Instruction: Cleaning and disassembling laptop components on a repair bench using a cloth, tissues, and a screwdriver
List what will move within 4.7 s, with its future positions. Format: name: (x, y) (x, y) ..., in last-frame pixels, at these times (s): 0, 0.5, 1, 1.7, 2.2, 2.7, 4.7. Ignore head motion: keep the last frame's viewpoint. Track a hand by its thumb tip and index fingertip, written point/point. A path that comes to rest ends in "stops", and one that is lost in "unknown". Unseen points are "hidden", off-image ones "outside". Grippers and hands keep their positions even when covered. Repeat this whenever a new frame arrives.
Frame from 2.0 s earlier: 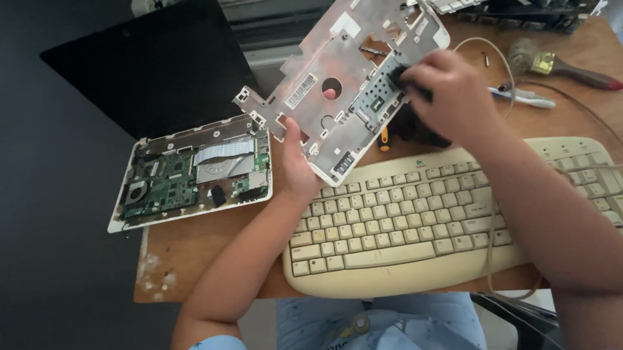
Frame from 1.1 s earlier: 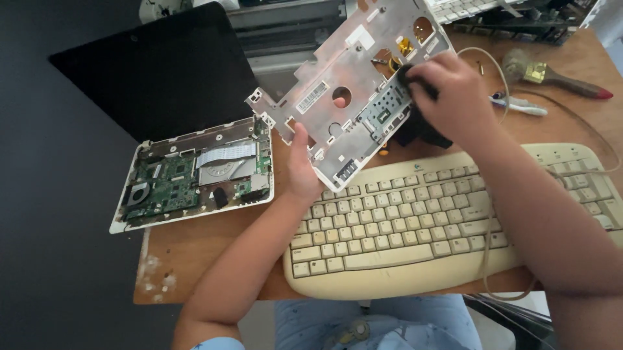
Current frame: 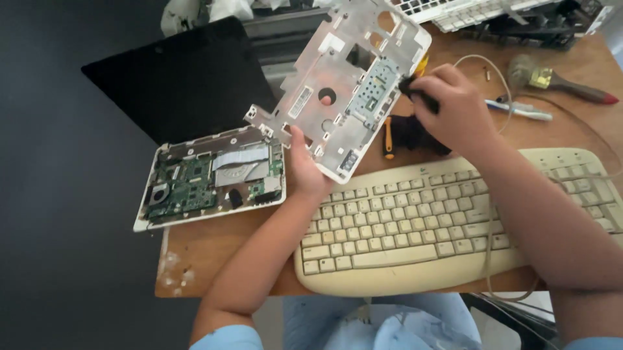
white and silver laptop palmrest panel: (344, 87) (346, 89) (360, 93) (373, 102) (373, 102) (376, 101) (366, 102)
black cloth: (414, 123) (408, 123) (361, 144) (421, 143) (417, 147) (421, 150) (392, 167)
left hand: (289, 122)/(312, 104) (286, 116)/(309, 98) (297, 123)/(333, 107) (312, 124)/(353, 113) (317, 124)/(351, 110) (306, 115)/(353, 113) (305, 120)/(335, 104)
right hand: (414, 101)/(411, 87) (419, 99)/(408, 92) (377, 150)/(361, 151) (362, 174)/(355, 172) (362, 180)/(351, 182) (355, 186)/(348, 179) (526, 234)/(531, 184)

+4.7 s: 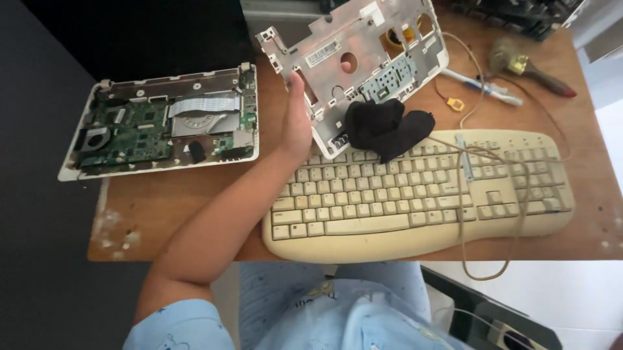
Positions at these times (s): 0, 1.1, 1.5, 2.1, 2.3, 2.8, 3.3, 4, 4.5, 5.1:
white and silver laptop palmrest panel: (362, 56) (386, 75) (397, 83) (405, 89) (396, 90) (390, 78) (387, 63) (391, 77) (382, 73) (389, 73)
black cloth: (387, 128) (377, 91) (407, 64) (397, 59) (406, 62) (423, 57) (448, 33) (445, 49) (453, 35) (464, 34)
left hand: (293, 66)/(327, 55) (314, 84)/(348, 75) (327, 98)/(361, 88) (329, 115)/(356, 111) (328, 114)/(356, 113) (321, 95)/(353, 87) (316, 83)/(353, 73) (315, 100)/(351, 90) (302, 98)/(342, 84) (310, 101)/(350, 89)
right hand: (514, 202)/(532, 150) (392, 99)/(378, 78) (417, 67)/(417, 41) (367, 114)/(350, 102) (422, 56)/(410, 39) (431, 50)/(414, 37) (470, 26)/outside (448, 37)/(456, 6) (465, 14)/outside (488, 17)/(477, 0)

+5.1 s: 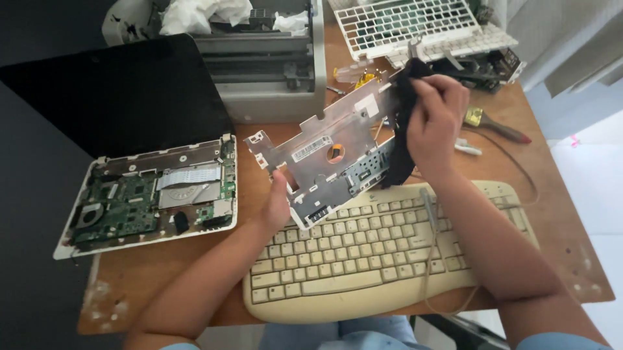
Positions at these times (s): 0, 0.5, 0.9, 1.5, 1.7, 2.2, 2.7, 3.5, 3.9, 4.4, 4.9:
white and silver laptop palmrest panel: (349, 144) (346, 145) (342, 144) (338, 138) (336, 137) (341, 141) (350, 145) (376, 136) (426, 25) (420, 5) (415, 16)
black cloth: (403, 117) (396, 123) (373, 120) (374, 118) (368, 117) (364, 121) (415, 120) (461, 281) (451, 283) (450, 280) (418, 262)
left hand: (279, 173)/(316, 158) (273, 168)/(315, 154) (270, 165)/(309, 153) (261, 160)/(298, 145) (266, 158)/(306, 144) (268, 169)/(314, 145) (282, 182)/(311, 169) (326, 177)/(346, 176) (369, 19)/(392, 37) outside/(367, 26) (350, 116)/(325, 68)
right hand: (424, 99)/(412, 87) (417, 106)/(405, 95) (383, 127)/(368, 124) (386, 124)/(370, 120) (362, 137)/(351, 136) (366, 152)/(358, 141) (439, 97)/(420, 90) (457, 212)/(423, 215) (440, 219)/(419, 222) (449, 232)/(432, 230) (403, 221)/(399, 212)

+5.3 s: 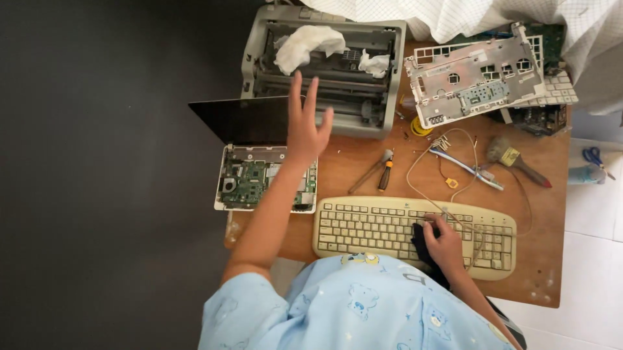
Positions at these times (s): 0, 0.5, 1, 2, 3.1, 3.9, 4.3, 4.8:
black cloth: (424, 248) (427, 247) (423, 246) (425, 249) (492, 219) (519, 214) stops
crumpled white tissue wad: (307, 44) (319, 23) (341, 110) (380, 59) (378, 158) (401, 184) (415, 188) (406, 206)
left hand: (330, 107)/(318, 77) (307, 39)/(306, 38) (327, 136)/(324, 120) (393, 89)/(382, 77) (354, 168)/(362, 161) (348, 165)/(356, 159) (370, 211)/(380, 193) (398, 215)/(386, 179)
right hand: (426, 224)/(425, 215) (429, 225)/(427, 221) (427, 223)/(425, 218) (428, 224)/(426, 219) (500, 187)/(517, 172) (432, 212)/(440, 209) (433, 183)/(433, 186) (410, 197)/(416, 189)

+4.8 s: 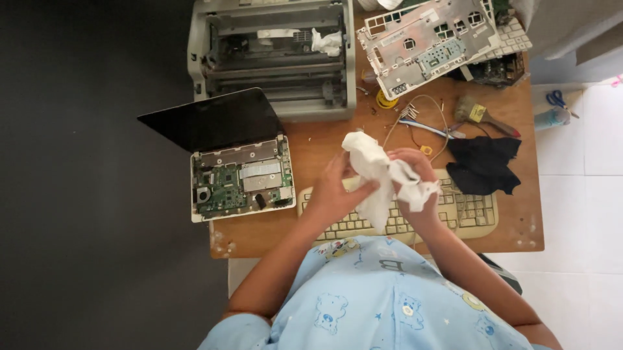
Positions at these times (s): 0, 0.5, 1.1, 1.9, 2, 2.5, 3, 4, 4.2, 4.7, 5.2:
crumpled white tissue wad: (384, 179) (375, 157) (370, 168) (371, 149) (370, 147) (370, 148) (436, 140) (408, 155) (400, 156) (396, 164) (391, 165)
white tissue sheet: hidden hidden hidden hidden hidden hidden (294, 53) (303, 41) stops
left hand: (378, 189)/(359, 155) (341, 159)/(343, 148) (325, 165)/(331, 157) (350, 164)/(356, 158) (352, 168)/(359, 160) (326, 159)/(332, 151) (285, 65)/(268, 55) (394, 170)/(393, 142) (399, 177)/(389, 141) (390, 172)/(393, 152) (380, 175)/(384, 158)
right hand: (386, 168)/(391, 159) (414, 151)/(450, 129) (402, 155)/(408, 147) (359, 179)/(368, 167) (362, 178)/(368, 169) (415, 149)/(411, 146) (474, 138)/(463, 131) (391, 175)/(397, 170) (396, 172)/(396, 170) (394, 170)/(392, 167) (389, 172)/(388, 169)

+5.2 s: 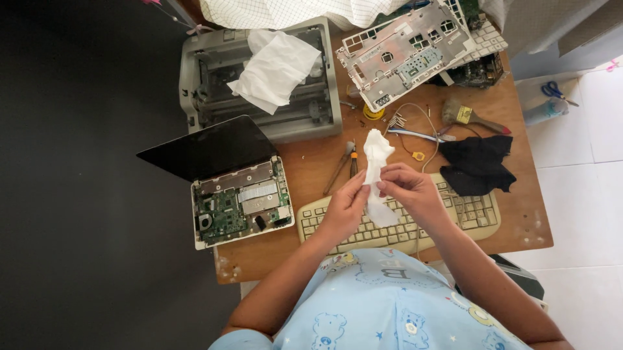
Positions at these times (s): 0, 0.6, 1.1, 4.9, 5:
crumpled white tissue wad: (378, 177) (388, 167) (437, 165) (439, 155) (446, 161)
white tissue sheet: hidden hidden (278, 63) (258, 106) (258, 106)
left hand: (368, 188)/(371, 171) (322, 168)/(326, 160) (241, 69)/(236, 55) (314, 288)/(314, 292) (320, 292)/(317, 293)
right hand: (377, 185)/(376, 182) (440, 155)/(431, 153) (472, 156)/(461, 149) (445, 165)/(443, 148) (453, 168)/(453, 152)

